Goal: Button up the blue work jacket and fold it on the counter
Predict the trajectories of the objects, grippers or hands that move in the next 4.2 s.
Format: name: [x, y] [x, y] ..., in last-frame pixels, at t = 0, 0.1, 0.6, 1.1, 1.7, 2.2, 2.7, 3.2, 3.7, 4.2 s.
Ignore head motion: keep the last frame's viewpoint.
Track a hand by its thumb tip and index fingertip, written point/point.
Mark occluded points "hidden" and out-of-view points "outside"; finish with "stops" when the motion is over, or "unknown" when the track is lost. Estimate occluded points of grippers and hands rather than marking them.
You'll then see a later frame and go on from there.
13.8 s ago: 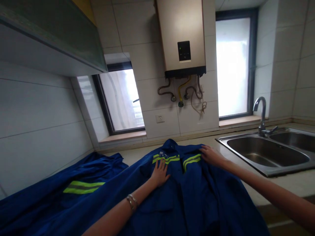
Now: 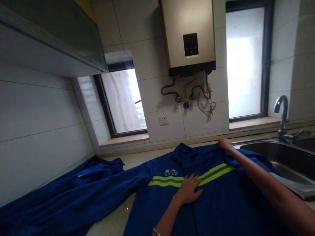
left hand: [203, 193]/[203, 180] [203, 193]/[204, 180] [201, 190]/[201, 180] [203, 191]/[200, 178] [204, 193]/[200, 179] [198, 184]/[200, 179] [196, 180]/[200, 176] [197, 184]/[191, 172] [197, 184]/[191, 173] unknown

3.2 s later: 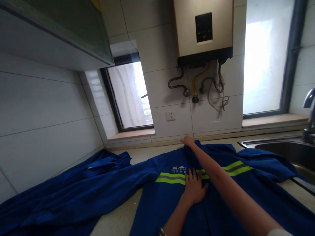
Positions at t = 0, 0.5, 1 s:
right hand: [182, 140]/[185, 140] [190, 144]/[189, 139] [200, 147]/[198, 146]

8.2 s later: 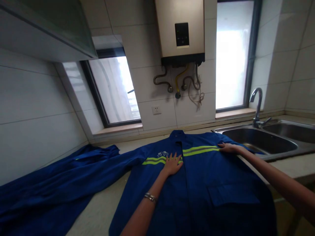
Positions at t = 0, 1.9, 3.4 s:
blue work jacket with reflective stripes and chest logo: [186, 182] [183, 173] [183, 169]
left hand: [183, 163]/[181, 156] [185, 137]/[183, 136] [180, 128]/[177, 125]

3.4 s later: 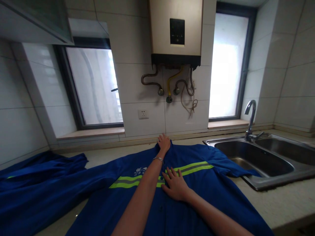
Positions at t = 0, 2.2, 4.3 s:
blue work jacket with reflective stripes and chest logo: [165, 197] [165, 199] [170, 210]
right hand: [162, 185]/[162, 173] [164, 182]/[164, 172] [182, 165]/[184, 158]

